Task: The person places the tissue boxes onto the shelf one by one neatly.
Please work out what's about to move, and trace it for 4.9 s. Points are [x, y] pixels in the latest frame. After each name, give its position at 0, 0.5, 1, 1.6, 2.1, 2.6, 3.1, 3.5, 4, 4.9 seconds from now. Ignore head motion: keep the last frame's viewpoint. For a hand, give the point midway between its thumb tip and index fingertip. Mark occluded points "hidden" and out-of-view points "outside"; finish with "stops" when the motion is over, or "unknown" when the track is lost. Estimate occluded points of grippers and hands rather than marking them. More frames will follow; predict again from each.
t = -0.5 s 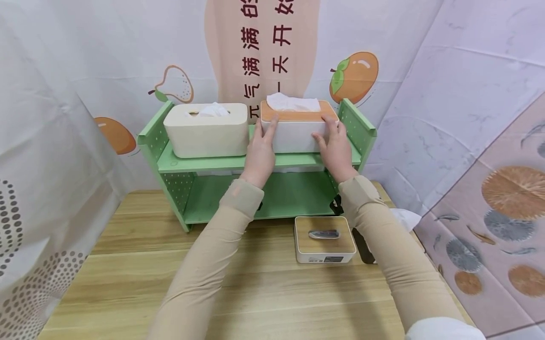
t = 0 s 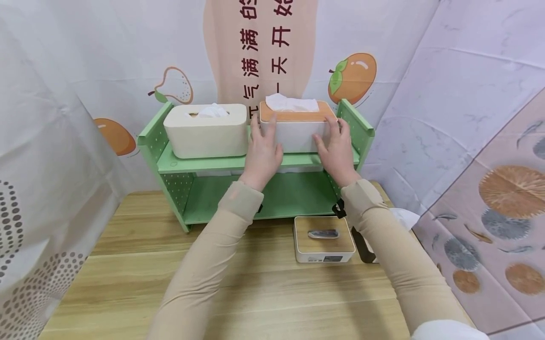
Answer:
left hand: [276, 127] [281, 140] [286, 174] [281, 203] [279, 224] [283, 231] [292, 237] [302, 241] [313, 245] [311, 249]
right hand: [318, 124] [328, 135] [329, 166] [331, 201] [341, 222] [352, 232] [345, 237] [341, 238] [336, 241] [333, 245]

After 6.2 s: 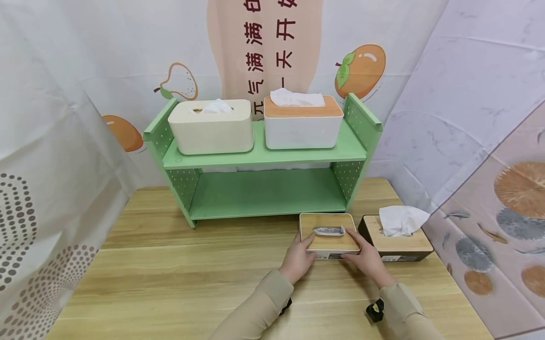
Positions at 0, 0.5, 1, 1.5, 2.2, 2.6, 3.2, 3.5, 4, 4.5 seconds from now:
small white tissue box with wooden lid: [328, 236] [327, 237] [325, 238] [320, 235] [308, 234] [297, 231] [281, 222] [271, 219] [254, 215] [243, 214]
left hand: [314, 245] [315, 247] [313, 248] [306, 247] [293, 247] [282, 244] [265, 236] [254, 232] [236, 228] [227, 226]
right hand: [345, 244] [343, 244] [340, 246] [335, 244] [322, 244] [312, 241] [296, 232] [284, 227] [266, 222] [257, 220]

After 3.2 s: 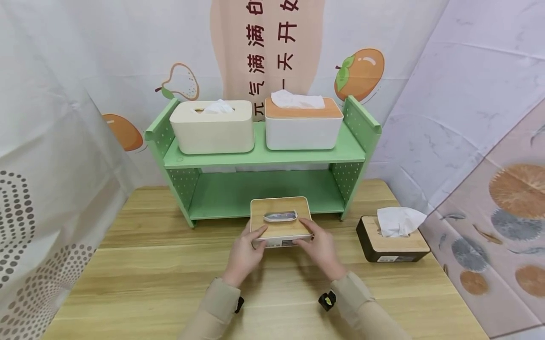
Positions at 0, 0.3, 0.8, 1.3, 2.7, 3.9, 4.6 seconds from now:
small white tissue box with wooden lid: [281, 222] [271, 219] [253, 215] [243, 214] [231, 207] [230, 200] [230, 194]
left hand: [265, 235] [254, 232] [236, 228] [227, 226] [212, 218] [211, 209] [212, 203]
right hand: [295, 232] [284, 227] [266, 222] [257, 220] [245, 213] [244, 205] [246, 198]

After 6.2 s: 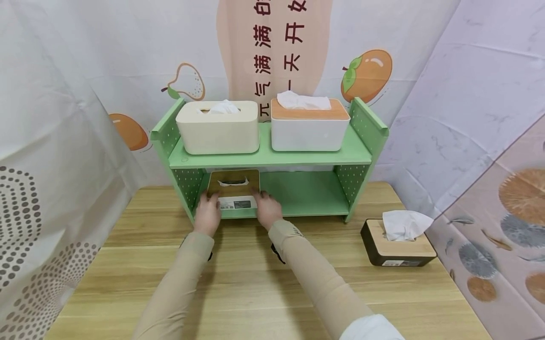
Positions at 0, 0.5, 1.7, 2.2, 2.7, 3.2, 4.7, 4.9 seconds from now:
left hand: [214, 198] [216, 198] [230, 219] [243, 234] [253, 239] [266, 239] [312, 244] [328, 245]
right hand: [253, 197] [253, 198] [260, 225] [270, 236] [295, 242] [322, 242] [436, 245] [442, 245]

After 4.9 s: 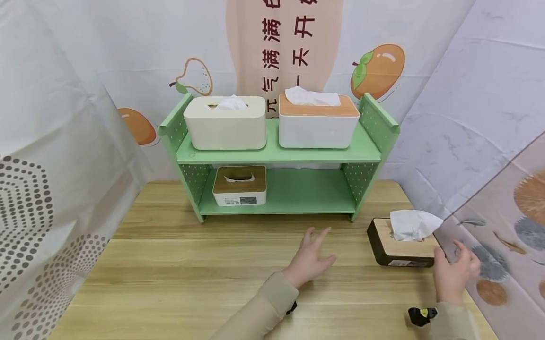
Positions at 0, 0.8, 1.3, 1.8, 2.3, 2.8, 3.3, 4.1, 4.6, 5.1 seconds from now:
black tissue box with wooden lid: [406, 243] [406, 243] [405, 244] [396, 245] [387, 249] [379, 251] [373, 251] [365, 250] [363, 246] [351, 242]
left hand: [334, 243] [369, 255] [387, 263] [386, 265] [375, 263] [368, 265] [362, 263] [353, 261] [350, 257] [341, 253]
right hand: [451, 246] [433, 246] [428, 248] [416, 252] [404, 255] [395, 257] [386, 259] [378, 262] [376, 257] [365, 253]

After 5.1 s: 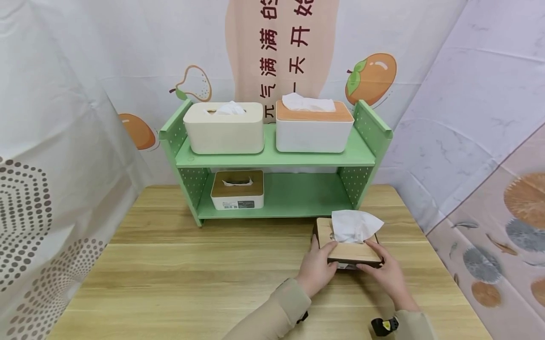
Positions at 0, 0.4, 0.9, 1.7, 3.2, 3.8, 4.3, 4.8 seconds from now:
black tissue box with wooden lid: [347, 244] [341, 242] [335, 236] [317, 222] [305, 209] [305, 205] [306, 202] [305, 198]
left hand: [338, 255] [331, 254] [322, 248] [305, 233] [292, 218] [293, 213] [292, 209] [291, 204]
right hand: [362, 255] [355, 253] [348, 247] [331, 233] [316, 218] [318, 213] [317, 209] [316, 204]

